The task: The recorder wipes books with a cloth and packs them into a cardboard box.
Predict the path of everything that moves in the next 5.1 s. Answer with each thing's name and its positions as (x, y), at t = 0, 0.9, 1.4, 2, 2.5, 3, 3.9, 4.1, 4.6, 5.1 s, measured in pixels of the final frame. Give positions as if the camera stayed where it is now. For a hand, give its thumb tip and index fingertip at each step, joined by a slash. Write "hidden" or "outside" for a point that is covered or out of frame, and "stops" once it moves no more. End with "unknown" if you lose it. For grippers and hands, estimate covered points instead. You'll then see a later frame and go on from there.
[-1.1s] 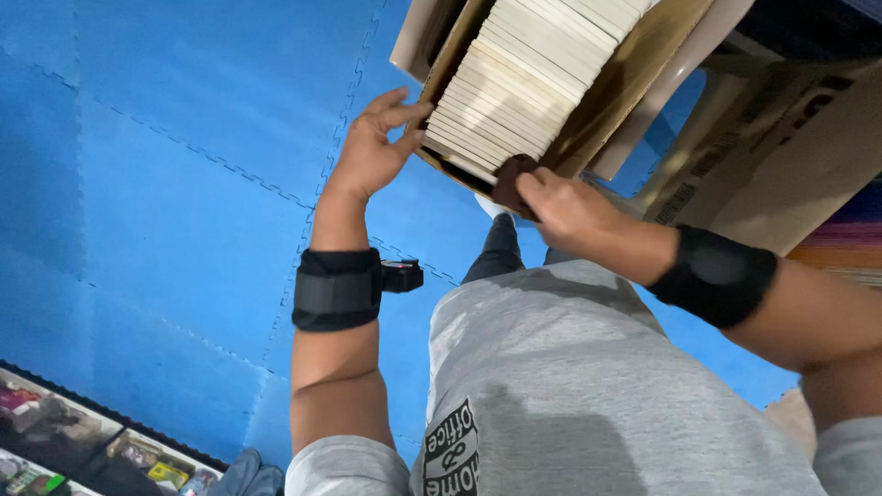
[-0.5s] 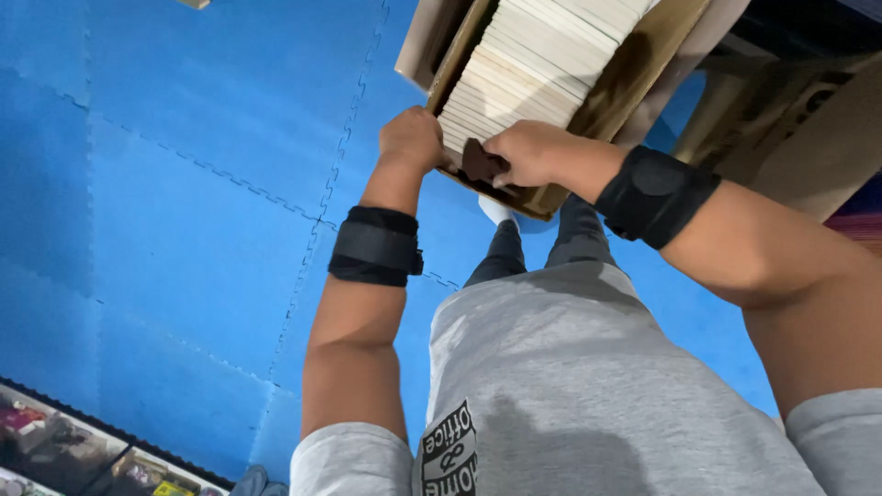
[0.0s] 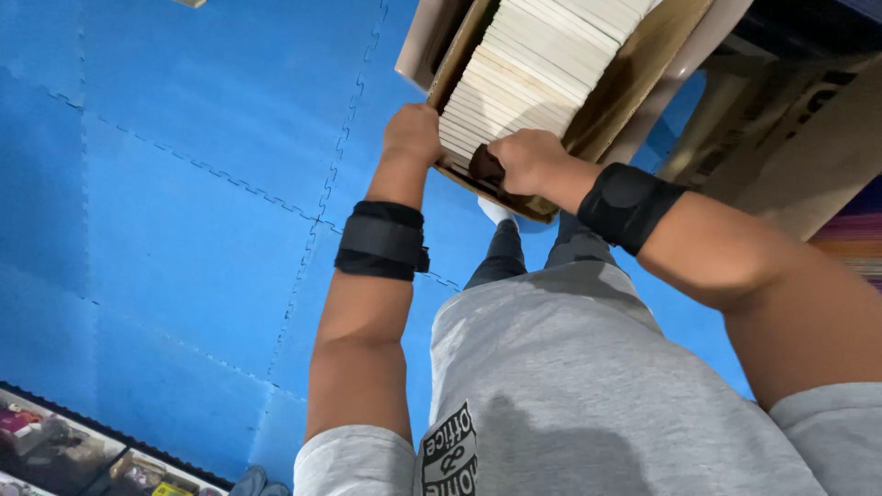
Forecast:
brown cloth: (485, 165) hidden outside outside hidden outside outside outside outside outside
yellow illustrated children's book: hidden outside hidden hidden hidden outside (704, 21) (640, 46) (612, 5) (600, 27)
left hand: (446, 159)/(430, 134) (609, 19)/outside outside outside outside outside (630, 20)/outside (570, 53)/(568, 30) (569, 57)/(564, 61) (573, 70)/(571, 75)

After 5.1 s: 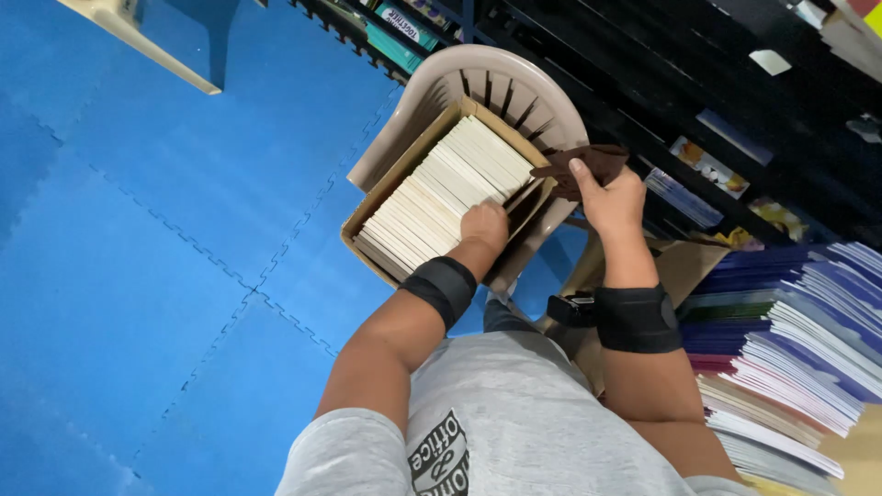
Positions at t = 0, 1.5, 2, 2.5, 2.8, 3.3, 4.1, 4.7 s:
brown cloth: (584, 165) outside outside outside (591, 1) (595, 96) (568, 143) (628, 128)
yellow illustrated children's book: hidden outside outside (627, 37) (556, 90) (502, 37) (539, 169) (541, 182)
left hand: (499, 219)/(497, 222) (871, 17)/outside outside (553, 154)/(524, 71) (474, 128)/(476, 92) (482, 128)/(479, 91) (496, 203)/(503, 192) (511, 211)/(515, 207)
right hand: (573, 165)/(587, 160) outside outside outside (602, 23)/(578, 5) (582, 26)/(547, 32) (571, 152)/(549, 144) (572, 156)/(564, 161)

